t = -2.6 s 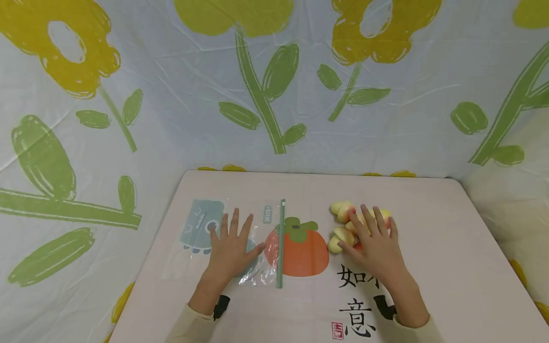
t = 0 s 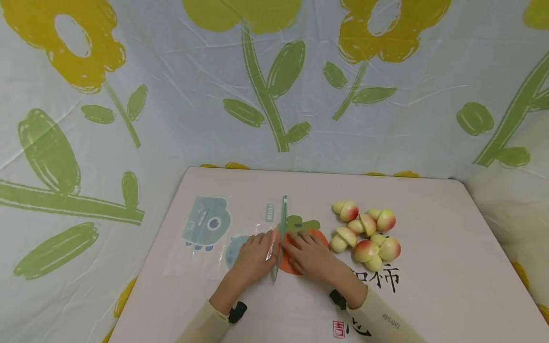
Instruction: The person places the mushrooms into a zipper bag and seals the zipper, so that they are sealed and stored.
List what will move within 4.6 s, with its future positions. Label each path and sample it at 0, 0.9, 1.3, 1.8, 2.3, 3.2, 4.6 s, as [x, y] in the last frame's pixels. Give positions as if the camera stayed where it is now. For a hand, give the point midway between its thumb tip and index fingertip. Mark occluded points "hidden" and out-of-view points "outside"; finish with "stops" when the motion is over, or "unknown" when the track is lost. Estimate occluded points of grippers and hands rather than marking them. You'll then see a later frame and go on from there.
left hand: [275, 244] [272, 248] [260, 237] [244, 228] [229, 227] [252, 230] [261, 228]
right hand: [287, 252] [287, 254] [287, 256] [286, 256] [286, 256] [284, 257] [347, 226]

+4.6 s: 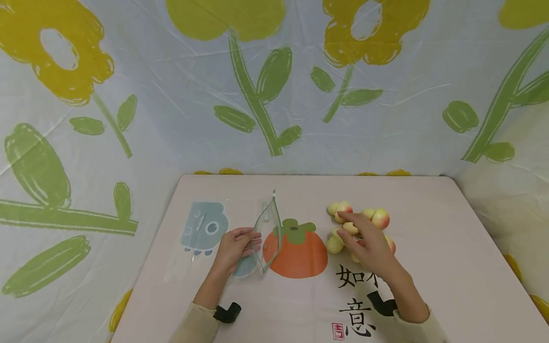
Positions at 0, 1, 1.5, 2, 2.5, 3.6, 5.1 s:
yellow and red toy mushroom: [377, 217] [377, 217] [377, 219] [377, 218] [381, 215] [353, 210] [284, 218]
right hand: [341, 226] [385, 211] [384, 210] [383, 212] [389, 209] [359, 208] [289, 216]

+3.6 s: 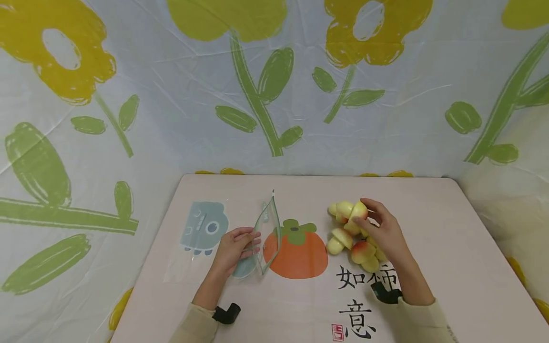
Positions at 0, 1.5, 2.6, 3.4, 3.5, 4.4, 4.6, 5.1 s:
yellow and red toy mushroom: [354, 211] [284, 218] [273, 219] [267, 226] [265, 226] [260, 227] stops
right hand: [360, 209] [289, 216] [276, 218] [278, 221] [278, 221] [278, 222] [280, 221] [298, 219]

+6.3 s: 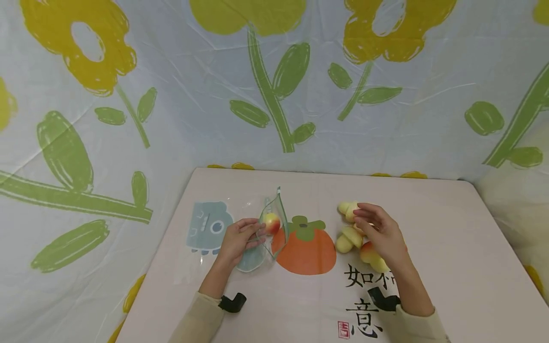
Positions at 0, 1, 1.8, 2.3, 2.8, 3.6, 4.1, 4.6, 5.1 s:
yellow and red toy mushroom: [393, 248] [393, 248] [392, 248] [391, 248] [391, 248] [401, 233] [368, 227] [327, 225] [300, 221]
right hand: [360, 214] [397, 220] [399, 239] [396, 243] [397, 243] [407, 230] [375, 224] [331, 223] [305, 220]

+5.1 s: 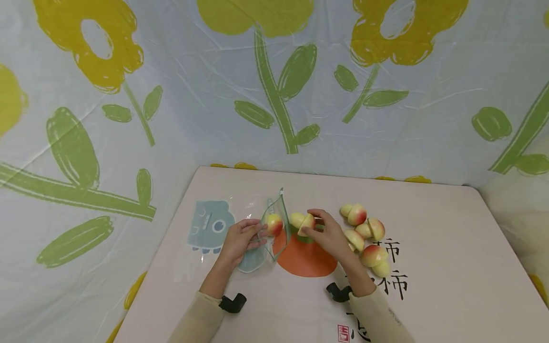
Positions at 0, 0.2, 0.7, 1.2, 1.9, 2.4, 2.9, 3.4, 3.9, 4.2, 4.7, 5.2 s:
yellow and red toy mushroom: [274, 224] [274, 224] [274, 224] [267, 229] [261, 228] [258, 225] [255, 222] [251, 219] stops
yellow and red toy mushroom: [303, 222] [298, 220] [290, 217] [284, 221] [278, 225] [273, 227] stops
right hand: [307, 221] [302, 218] [293, 215] [287, 219] [283, 227] [284, 224] [282, 224] [300, 224] [357, 220] [382, 218] [383, 220] [378, 223]

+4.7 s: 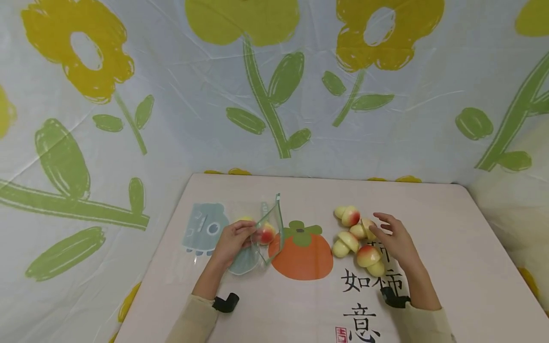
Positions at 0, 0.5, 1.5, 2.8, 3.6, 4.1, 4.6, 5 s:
yellow and red toy mushroom: [364, 230] [364, 229] [364, 228] [356, 216] [317, 219] [297, 224] [282, 230] [274, 231]
right hand: [375, 220] [371, 223] [372, 224] [363, 213] [321, 215] [301, 221] [285, 227] [276, 228]

